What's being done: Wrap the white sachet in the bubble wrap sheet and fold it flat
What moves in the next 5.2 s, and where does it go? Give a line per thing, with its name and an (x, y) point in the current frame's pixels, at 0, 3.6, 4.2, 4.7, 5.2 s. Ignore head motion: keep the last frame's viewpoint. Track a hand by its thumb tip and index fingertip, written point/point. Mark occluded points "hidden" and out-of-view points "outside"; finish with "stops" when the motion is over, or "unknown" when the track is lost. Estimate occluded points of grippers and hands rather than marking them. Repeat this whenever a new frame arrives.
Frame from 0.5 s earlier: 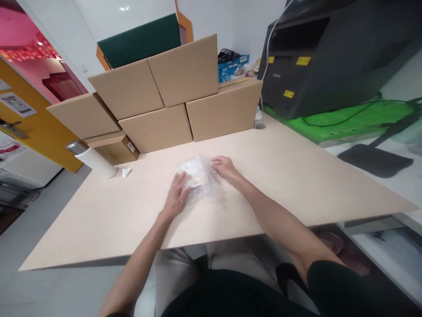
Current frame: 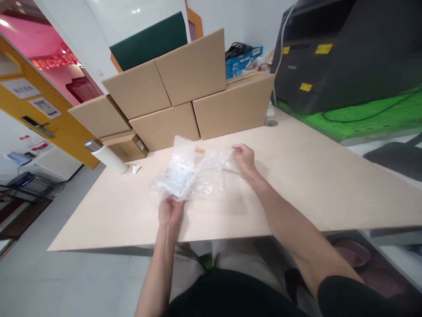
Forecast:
clear bubble wrap sheet: (196, 173) hidden (192, 188) (195, 190) (205, 183)
white sachet with yellow print: (177, 180) hidden (179, 200) (182, 201) (187, 192)
left hand: (169, 188)/(170, 179) (124, 243)/(141, 244) (137, 231)/(145, 223) (125, 256)/(123, 246) (183, 199)/(167, 185)

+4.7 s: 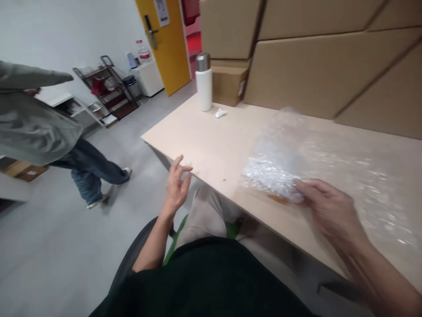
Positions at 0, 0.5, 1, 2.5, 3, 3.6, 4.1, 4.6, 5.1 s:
clear bubble wrap sheet: (310, 172) (316, 171) (307, 170) (278, 152) (306, 155) (297, 171) (300, 170) (287, 163) (288, 164)
white sachet with yellow print: (274, 170) (271, 164) (266, 162) (245, 152) (294, 156) (288, 167) (287, 163) (280, 158) (280, 158)
left hand: (193, 174)/(193, 166) (265, 167)/(253, 141) (262, 154)/(244, 139) (254, 126)/(249, 128) (309, 165)/(313, 157) (295, 151)/(297, 137) (287, 140)/(292, 139) (280, 154)/(279, 136) (283, 164)/(280, 137)
right hand: (291, 181)/(297, 187) (293, 186)/(293, 198) (295, 164)/(293, 157) (263, 146)/(256, 152) (334, 156)/(327, 158) (301, 152)/(305, 150) (327, 140)/(321, 144) (307, 148)/(311, 137) (291, 152)/(300, 135)

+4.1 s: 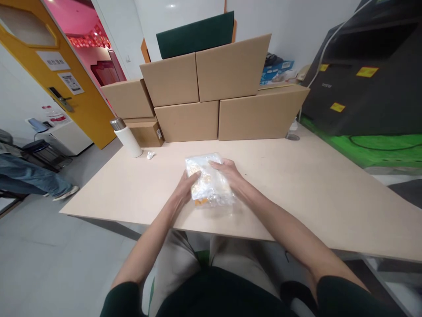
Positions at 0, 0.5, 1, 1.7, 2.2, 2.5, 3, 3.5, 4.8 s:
clear bubble wrap sheet: (210, 183) (209, 179) (209, 180) (209, 178) (209, 173) (204, 163) (202, 163) (206, 157) (205, 175)
white sachet with yellow print: (208, 180) (208, 177) (207, 176) (206, 175) (207, 170) (196, 171) (191, 178) (196, 175) (203, 179)
left hand: (191, 168)/(199, 165) (202, 175)/(197, 163) (207, 181)/(198, 164) (207, 189)/(197, 164) (209, 181)/(211, 171) (188, 172)/(187, 164) (184, 180)/(183, 172) (186, 188)/(186, 180) (157, 198)/(140, 190)
right hand: (210, 161)/(212, 162) (213, 165)/(213, 158) (205, 172)/(206, 159) (207, 172)/(207, 161) (223, 163)/(221, 160) (217, 163)/(221, 158) (222, 159)/(223, 165) (236, 147)/(236, 143) (245, 169)/(247, 163)

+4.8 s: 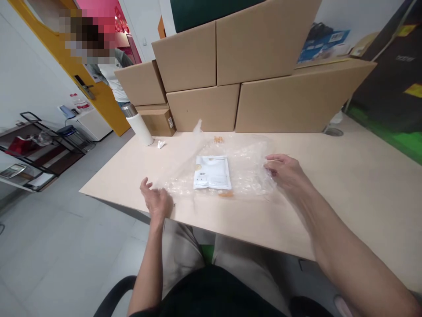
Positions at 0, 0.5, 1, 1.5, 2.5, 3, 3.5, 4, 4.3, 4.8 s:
clear bubble wrap sheet: (214, 169) (216, 171) (216, 173) (222, 171) (229, 162) (245, 157) (243, 156) (227, 178) (227, 214) (227, 228)
white sachet with yellow print: (212, 173) (215, 175) (182, 175) (179, 174) (205, 170) (239, 160) (240, 159) (228, 184) (231, 210) (226, 208)
left hand: (163, 188)/(147, 178) (199, 179)/(198, 185) (164, 182)/(165, 187) (162, 182)/(162, 185) (196, 170)/(187, 163) (245, 165)/(248, 157) (258, 180)/(258, 169) (195, 150)/(201, 146) (186, 164)/(166, 148) (160, 176)/(208, 175)
right hand: (263, 165)/(266, 159) (263, 171)/(265, 164) (267, 168)/(269, 163) (175, 187)/(178, 182) (207, 172)/(208, 180) (251, 164)/(242, 170) (247, 150)/(251, 155) (234, 172)/(228, 162) (225, 203)/(217, 192) (221, 183)/(221, 175)

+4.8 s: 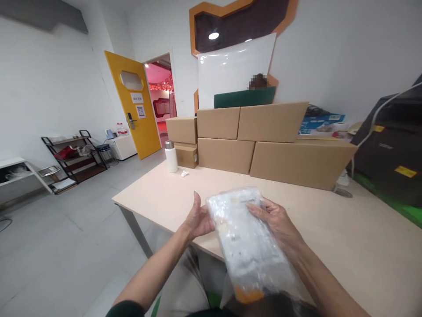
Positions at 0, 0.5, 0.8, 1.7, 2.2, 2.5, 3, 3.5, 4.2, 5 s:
clear bubble wrap sheet: (249, 247) (238, 213) (237, 214) (239, 211) (238, 207) (230, 203) (234, 208) (240, 210) (230, 206) (237, 209)
white sachet with yellow print: (246, 238) (236, 208) (234, 211) (236, 211) (235, 208) (209, 195) (213, 207) (225, 213) (230, 211) (199, 200)
left hand: (202, 192)/(233, 202) (230, 199)/(220, 184) (232, 209)/(229, 191) (230, 217)/(226, 194) (244, 220)/(247, 223) (204, 193)/(200, 191) (202, 217)/(203, 211) (180, 209)/(174, 199) (212, 212)/(212, 213) (184, 200)/(181, 201)
right hand: (246, 207)/(245, 203) (246, 196)/(251, 188) (236, 209)/(240, 193) (241, 219)/(246, 196) (258, 205)/(258, 201) (273, 199)/(274, 197) (265, 212)/(252, 212) (283, 210)/(275, 210) (235, 211)/(238, 206) (196, 207)/(198, 203)

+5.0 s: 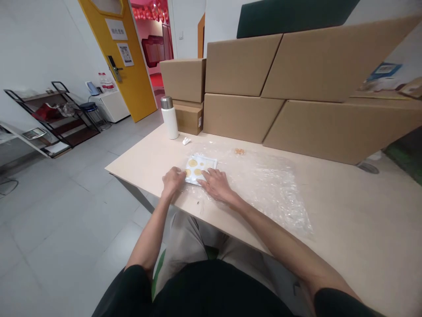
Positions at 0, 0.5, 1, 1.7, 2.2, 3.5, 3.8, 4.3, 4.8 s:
clear bubble wrap sheet: (245, 183) (253, 176) (258, 178) (278, 175) (274, 177) (252, 185) (252, 184) (251, 185) (250, 180)
white sachet with yellow print: (200, 171) (227, 170) (229, 175) (268, 176) (267, 178) (245, 180) (244, 182) (244, 182) (244, 175)
left hand: (184, 172)/(181, 172) (236, 177)/(238, 174) (239, 192)/(235, 178) (288, 192)/(287, 179) (291, 202)/(284, 181) (242, 192)/(236, 159) (236, 195)/(237, 161) (236, 193)/(237, 160) (239, 174)/(227, 163)
right hand: (198, 180)/(200, 175) (234, 171)/(230, 177) (239, 177)/(236, 183) (274, 190)/(268, 190) (276, 171)/(281, 174) (246, 188)/(251, 165) (254, 201)/(253, 168) (251, 198)/(252, 169) (266, 173)/(276, 168)

